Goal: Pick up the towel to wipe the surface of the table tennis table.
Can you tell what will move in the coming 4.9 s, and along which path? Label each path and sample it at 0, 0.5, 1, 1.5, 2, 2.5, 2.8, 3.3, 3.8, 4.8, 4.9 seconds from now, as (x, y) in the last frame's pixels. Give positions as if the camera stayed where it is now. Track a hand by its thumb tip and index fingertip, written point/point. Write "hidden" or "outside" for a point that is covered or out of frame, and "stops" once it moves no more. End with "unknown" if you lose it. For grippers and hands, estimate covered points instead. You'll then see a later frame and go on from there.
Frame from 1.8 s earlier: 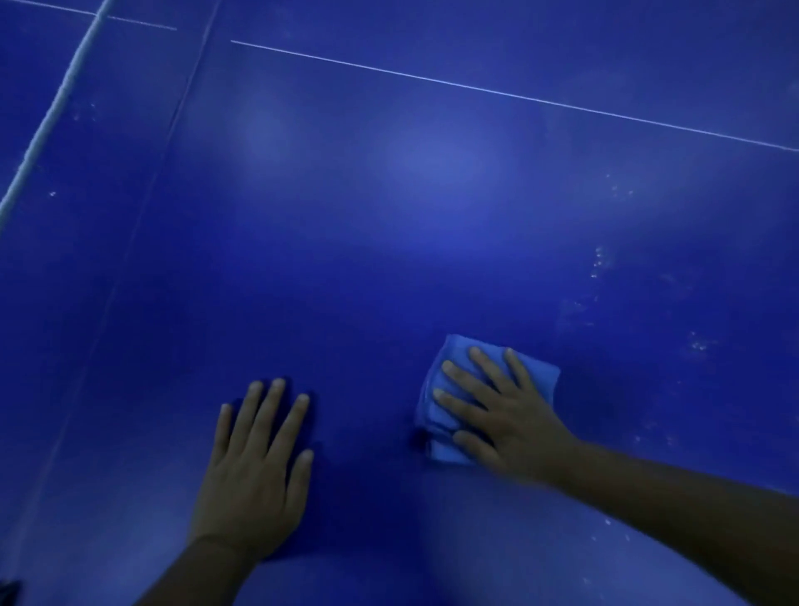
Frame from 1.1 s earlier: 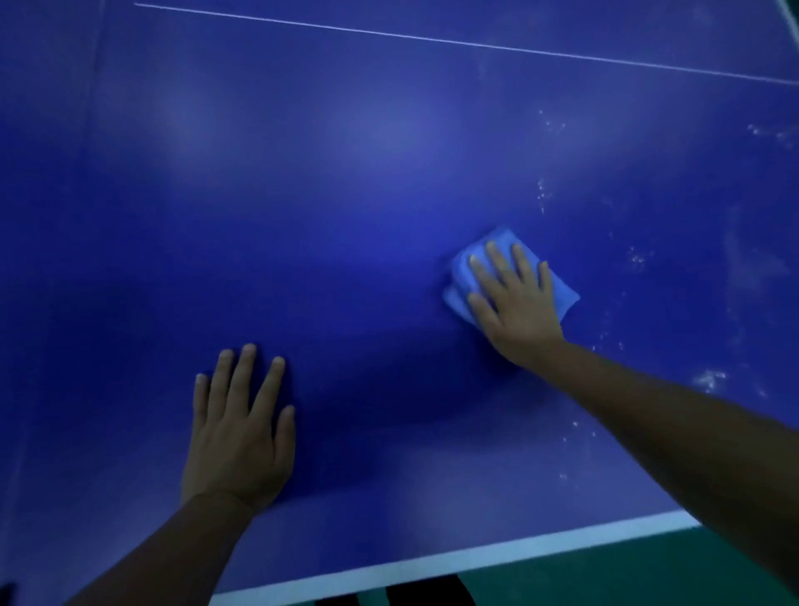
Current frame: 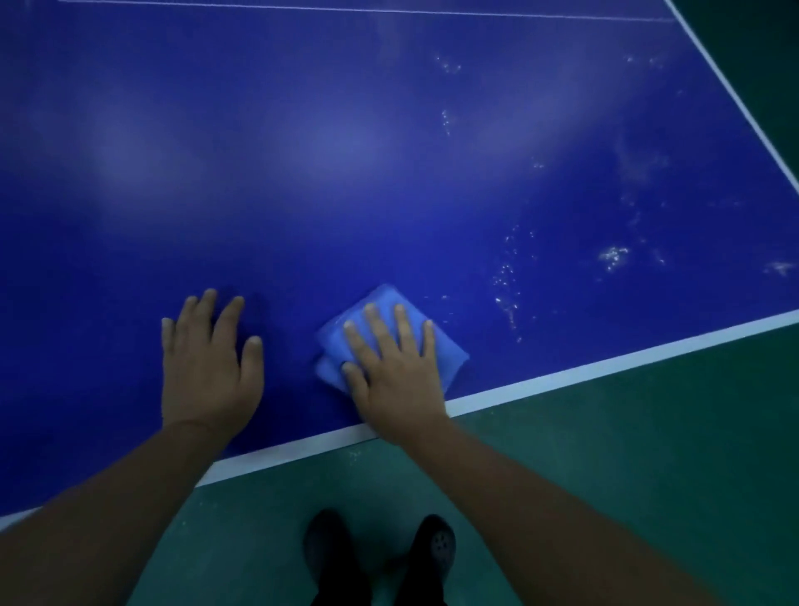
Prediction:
blue folded towel: (391, 351) (466, 338) (481, 343) (423, 301) (460, 280) (415, 267) (490, 187) (509, 202) (469, 211) (421, 131) (466, 101)
left hand: (250, 337)/(231, 301) (312, 360)/(286, 323) (310, 360)/(285, 324) (309, 359)/(286, 325) (311, 360)/(288, 326) (310, 361)/(288, 329) (309, 361)/(287, 329) (310, 364)/(287, 329) (310, 361)/(288, 328) (305, 136)/(270, 119) (304, 134)/(273, 118)
right hand: (354, 361)/(357, 325) (431, 337)/(438, 306) (445, 349)/(447, 318) (385, 311)/(390, 278) (425, 287)/(426, 258) (382, 274)/(387, 243) (464, 173)/(476, 155) (480, 189)/(491, 168) (437, 205)/(444, 179) (400, 145)/(389, 129) (439, 100)/(439, 87)

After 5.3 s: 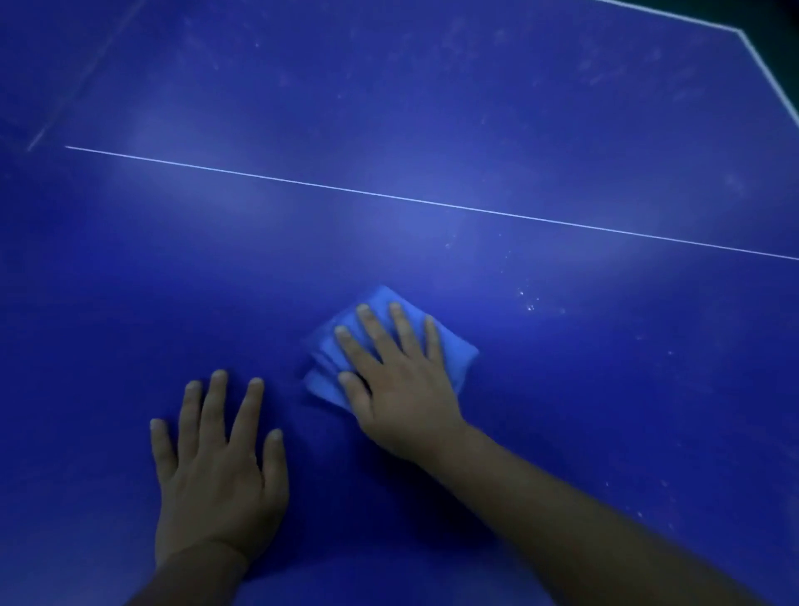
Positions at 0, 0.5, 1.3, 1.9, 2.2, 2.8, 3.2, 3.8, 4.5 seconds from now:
blue folded towel: (390, 356) (493, 321) (346, 241) (478, 259) (628, 254) (647, 264) (606, 394) (635, 416) (668, 377)
left hand: (275, 431)/(254, 384) (274, 434)/(252, 385) (274, 431)/(250, 381) (274, 432)/(249, 385) (275, 433)/(250, 384) (275, 429)/(249, 385) (279, 428)/(250, 380) (351, 604)/(325, 520) outside
right hand: (346, 374)/(344, 332) (454, 323)/(457, 292) (310, 244)/(316, 211) (445, 252)/(456, 223) (602, 230)/(618, 218) (620, 249)/(626, 230) (570, 414)/(542, 372) (592, 426)/(577, 376) (634, 366)/(632, 327)

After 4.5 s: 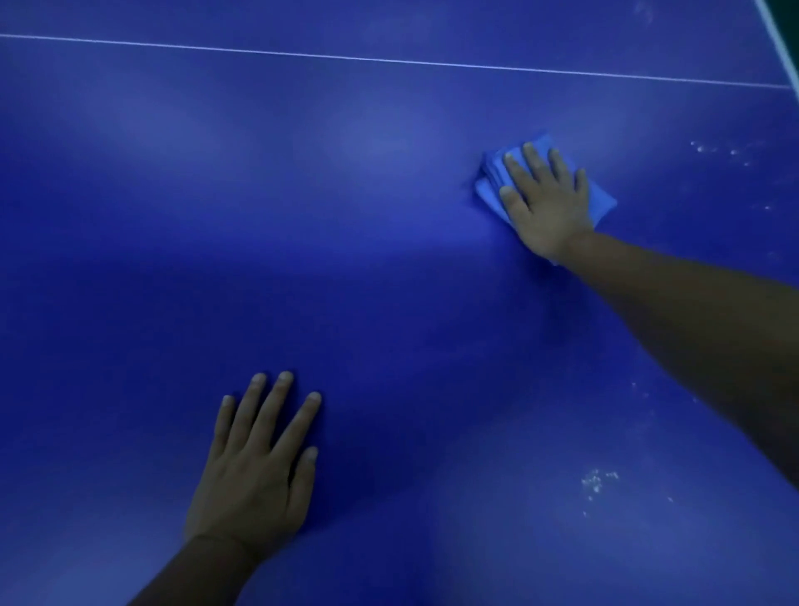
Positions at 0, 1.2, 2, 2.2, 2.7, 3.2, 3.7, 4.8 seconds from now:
blue folded towel: (543, 194) (505, 584) (669, 592) (494, 566) (564, 520) (573, 450) (589, 372) (526, 277)
left hand: (314, 440)/(310, 391) (309, 449)/(312, 389) (314, 451)/(312, 391) (312, 452)/(311, 389) (313, 450)/(312, 388) (322, 447)/(306, 389) (454, 361)/(410, 317) (434, 339)/(401, 302)
right hand: (508, 185)/(515, 155) (457, 596)/(456, 529) (637, 542)/(679, 520) (440, 567)/(459, 509) (515, 519)/(522, 464) (526, 454)/(527, 404) (557, 386)/(544, 347) (499, 297)/(483, 264)

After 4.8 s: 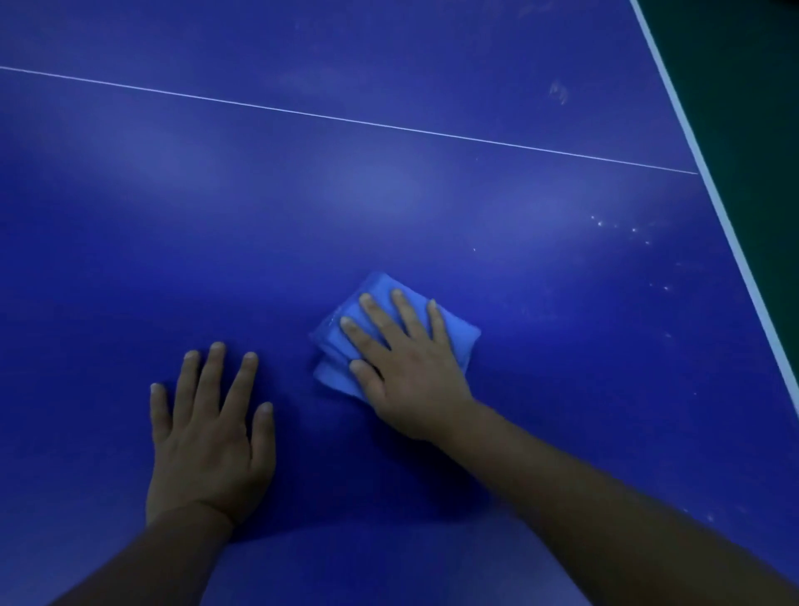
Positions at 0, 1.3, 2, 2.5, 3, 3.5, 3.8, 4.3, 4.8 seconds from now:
blue folded towel: (393, 341) (550, 224) (459, 161) (431, 167) (471, 319) (466, 316) (507, 301) (415, 467) (353, 575)
left hand: (263, 404)/(245, 357) (264, 404)/(244, 357) (270, 394)/(242, 361) (275, 393)/(244, 363) (268, 400)/(245, 360) (267, 397)/(245, 355) (269, 396)/(246, 353) (271, 401)/(247, 350) (233, 419)/(227, 360)
right hand: (358, 361)/(351, 322) (524, 203)/(540, 188) (428, 150)/(441, 131) (403, 166)/(406, 141) (445, 342)/(429, 308) (434, 337)/(423, 296) (471, 310)/(464, 273) (391, 506)/(361, 464) outside/(292, 567)

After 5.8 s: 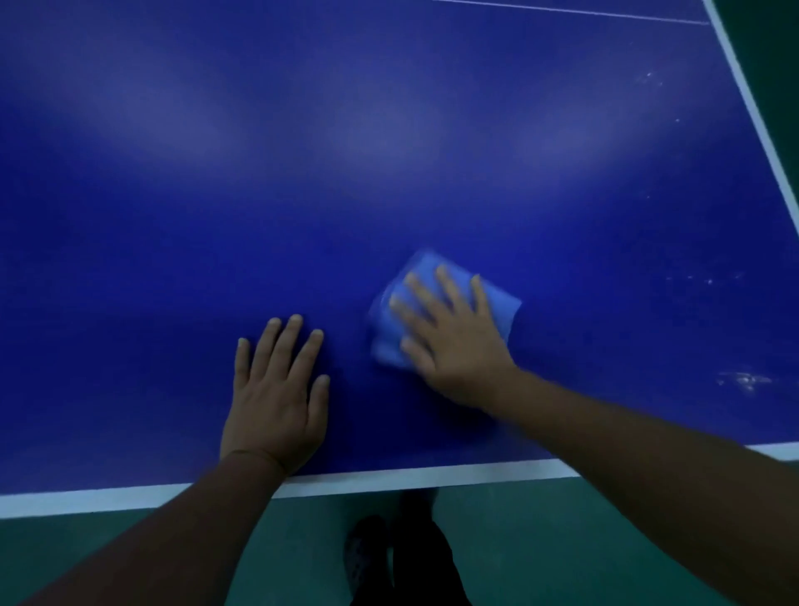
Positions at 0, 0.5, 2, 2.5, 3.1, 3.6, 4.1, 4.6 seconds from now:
blue folded towel: (442, 315) (383, 187) (633, 392) (590, 396) (582, 321) (357, 199) (584, 275) (599, 439)
left hand: (322, 374)/(313, 333) (317, 367)/(298, 324) (320, 371)/(303, 328) (320, 372)/(303, 331) (320, 371)/(304, 332) (320, 373)/(305, 334) (322, 374)/(307, 335) (322, 378)/(292, 337)
right hand: (409, 333)/(400, 296) (350, 207)/(340, 176) (594, 363)/(618, 335) (530, 381)/(559, 347) (538, 299)/(559, 275) (308, 195)/(319, 163) (550, 243)/(575, 227) (543, 438)/(551, 400)

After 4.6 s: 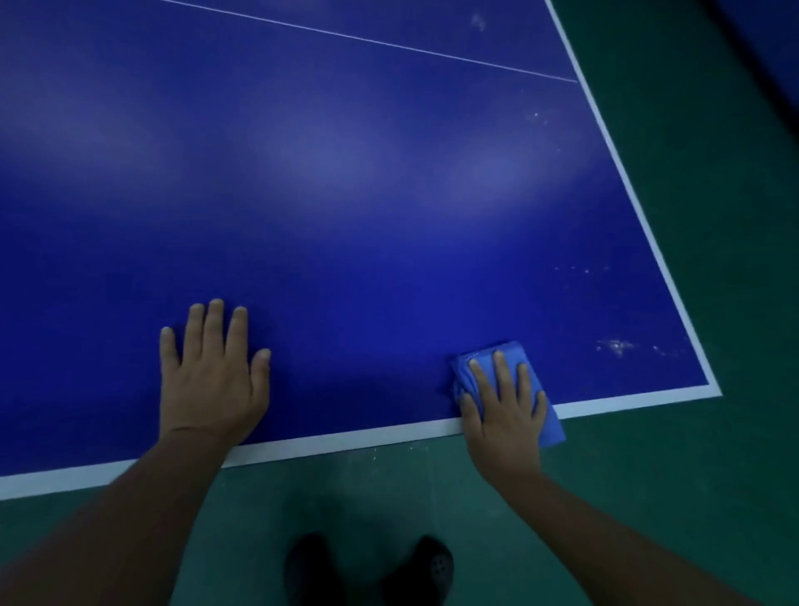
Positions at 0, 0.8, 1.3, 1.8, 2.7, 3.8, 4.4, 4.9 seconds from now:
blue folded towel: (507, 395) (597, 357) (636, 357) (674, 324) (615, 366) (717, 304) (680, 333) (671, 304)
left hand: (261, 351)/(231, 317) (512, 376)/(486, 350) (530, 374)/(494, 347) stops
right hand: (462, 398)/(470, 370) (566, 347)/(566, 322) (607, 367)/(597, 339) (663, 324)/(655, 302) (599, 384)/(584, 353) (729, 284)/(725, 282) (661, 333)/(650, 316) (654, 294)/(650, 279)

